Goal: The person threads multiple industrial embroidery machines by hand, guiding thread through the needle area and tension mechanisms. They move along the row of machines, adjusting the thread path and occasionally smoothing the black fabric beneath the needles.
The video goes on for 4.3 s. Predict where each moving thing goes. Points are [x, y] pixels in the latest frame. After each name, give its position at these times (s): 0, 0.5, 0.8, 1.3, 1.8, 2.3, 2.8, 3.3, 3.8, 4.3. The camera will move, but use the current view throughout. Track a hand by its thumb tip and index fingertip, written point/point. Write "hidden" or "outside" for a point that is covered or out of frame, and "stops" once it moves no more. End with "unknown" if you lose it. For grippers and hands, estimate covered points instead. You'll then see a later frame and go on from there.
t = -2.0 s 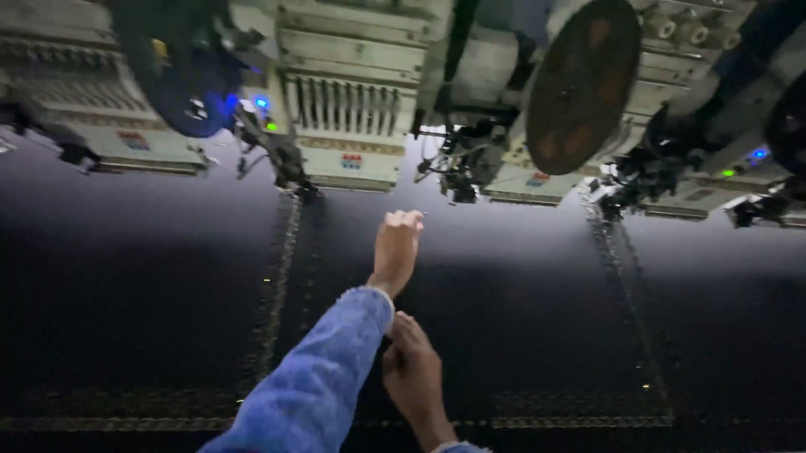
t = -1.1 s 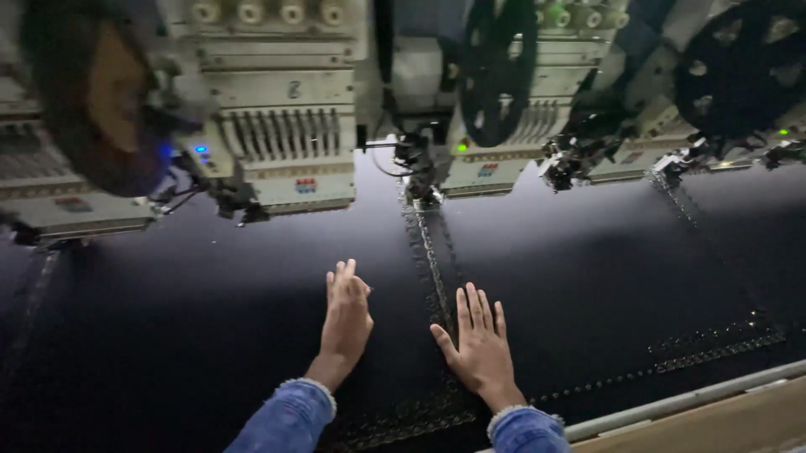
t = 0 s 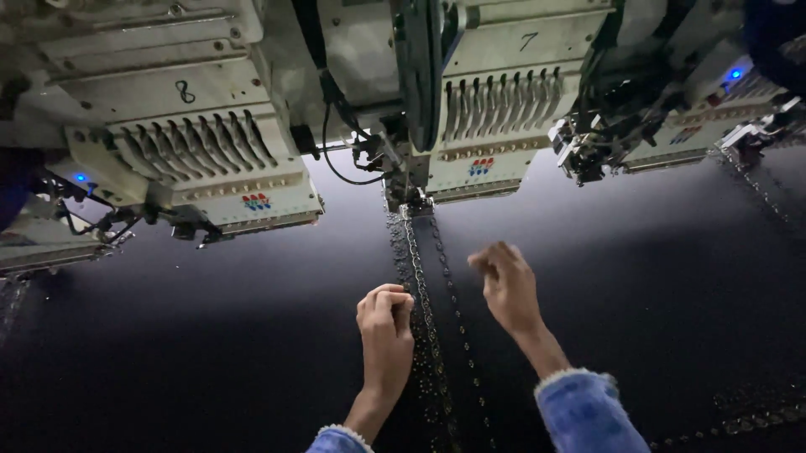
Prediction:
left hand: [406, 304]/[409, 307] [434, 264]/[439, 270] [462, 315]/[480, 315] [425, 288]/[438, 283] [406, 370]/[406, 388] unknown
right hand: [480, 265]/[475, 266] [477, 379]/[444, 373] [459, 213]/[454, 227] [455, 199]/[455, 208] [437, 281]/[416, 278] unknown

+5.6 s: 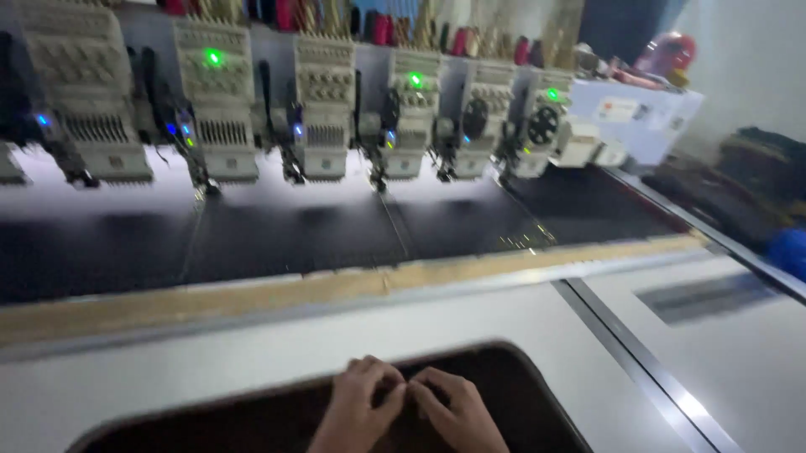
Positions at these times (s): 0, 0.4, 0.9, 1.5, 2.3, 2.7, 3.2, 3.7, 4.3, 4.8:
left hand: [403, 389]/[403, 385] [400, 323]/[397, 338] [371, 250]/[353, 244] [385, 230]/[366, 217] [391, 226]/[376, 215] [406, 221]/[394, 211] [409, 219]/[399, 207] [410, 218]/[401, 203] [409, 222]/[403, 207] [411, 222]/[408, 212]
right hand: [412, 384]/[416, 403] [406, 327]/[407, 344] [401, 255]/[404, 244] [390, 235]/[391, 221] [398, 226]/[399, 215] [409, 222]/[410, 212] stops

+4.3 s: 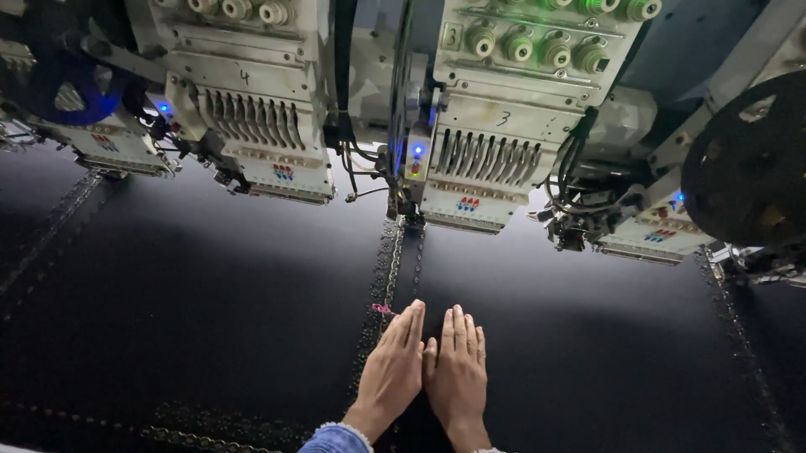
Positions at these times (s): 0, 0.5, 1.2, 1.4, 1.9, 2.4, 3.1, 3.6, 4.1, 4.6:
pink thread scrap: [382, 308] [382, 308] [382, 308] [382, 308] [382, 308] [383, 310] [424, 331] [435, 337] [360, 382] [261, 442]
left hand: [423, 344]/[420, 305] [426, 348]/[430, 316] [447, 352]/[446, 318] [448, 355]/[450, 320] [443, 367]/[446, 331] [443, 360]/[407, 316] [438, 390]/[436, 349] [494, 396]/[489, 350] [433, 414]/[397, 361] outside/[262, 439]
right hand: [433, 344]/[450, 312] [432, 344]/[448, 314] [452, 355]/[450, 323] [455, 360]/[454, 328] [453, 369]/[451, 335] [452, 375]/[455, 341] [454, 382]/[454, 346] [507, 382]/[504, 349] [473, 451]/[471, 417] outside

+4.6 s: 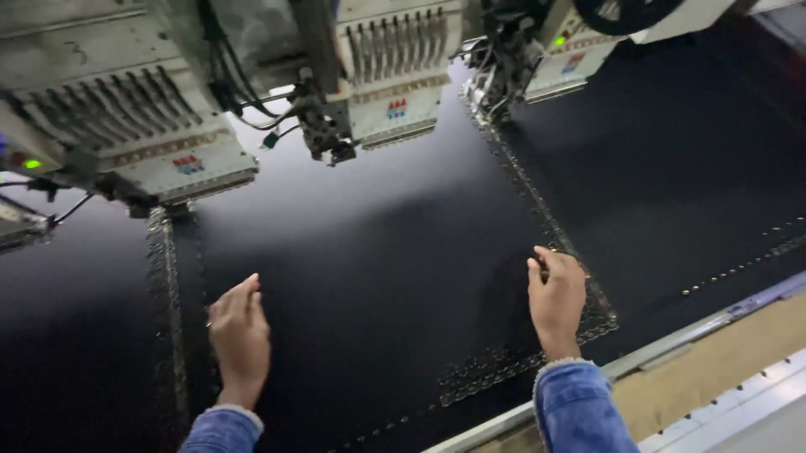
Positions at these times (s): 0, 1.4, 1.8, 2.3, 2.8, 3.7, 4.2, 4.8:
pink thread scrap: [257, 286] [369, 237] hidden hidden hidden hidden hidden hidden
left hand: [255, 297]/[255, 278] [425, 206]/[415, 168] [400, 132]/[398, 99] [406, 123]/[400, 111] [415, 119]/[417, 117] [417, 119]/[411, 115] [401, 124]/[400, 115] [412, 114]/[402, 120]
right hand: [534, 261]/[538, 248] [456, 203]/[448, 184] [441, 223]/[430, 202] [436, 210]/[425, 188] [444, 194]/[431, 180] [448, 190]/[430, 167] [446, 190]/[429, 167] [441, 194]/[424, 167]

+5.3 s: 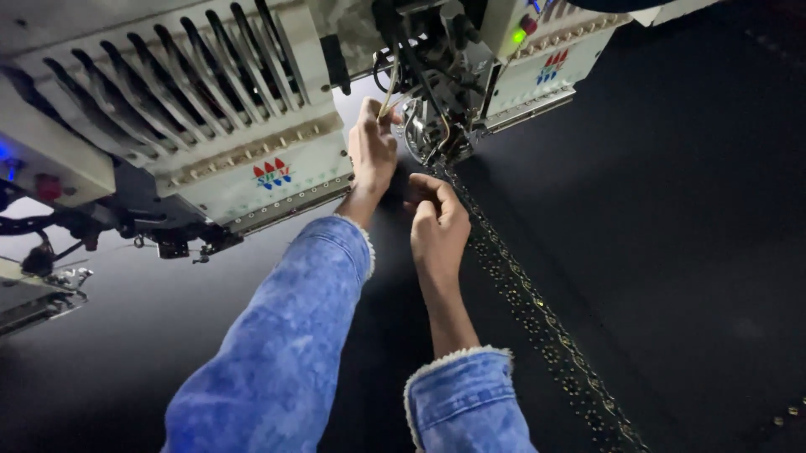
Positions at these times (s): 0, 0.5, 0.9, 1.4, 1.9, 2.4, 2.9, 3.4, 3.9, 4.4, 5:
pink thread scrap: hidden hidden [324, 197] hidden hidden hidden hidden [282, 338] outside outside outside
left hand: [387, 112]/[391, 117] [359, 165]/[355, 148] [366, 204]/[355, 213] [384, 278]/[383, 281] [408, 263]/[416, 265] [402, 204]/[408, 212] [351, 214]/[357, 217] [256, 347]/[269, 310] outside outside outside
right hand: [429, 209]/[411, 176] [391, 216]/[376, 182] [371, 250]/[363, 216] [401, 279]/[389, 255] [409, 285]/[396, 254] [397, 235]/[396, 246] [380, 218]/[374, 223] [275, 308]/[269, 311] outside outside outside

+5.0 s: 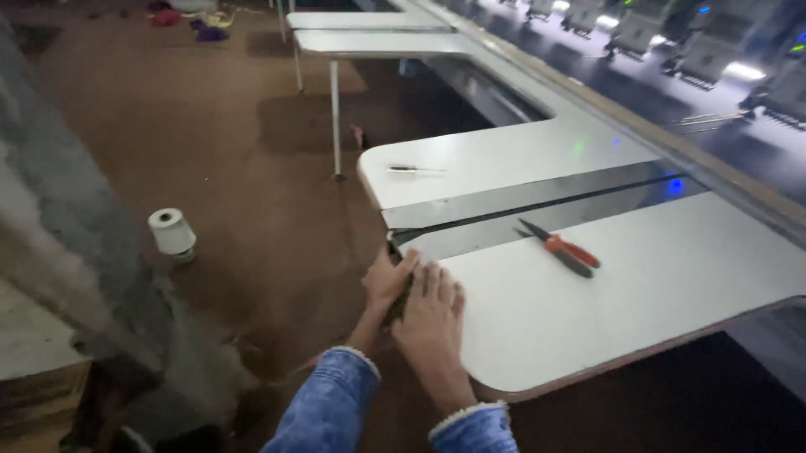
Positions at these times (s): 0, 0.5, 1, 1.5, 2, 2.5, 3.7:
pink thread scrap: [306, 366] [332, 357] hidden hidden hidden hidden hidden
left hand: [415, 249]/[388, 241] [456, 293]/[438, 264] [623, 356]/[632, 323] outside outside outside outside
right hand: [399, 322]/[421, 269] [451, 355]/[471, 299] [651, 411]/[696, 392] outside outside outside outside

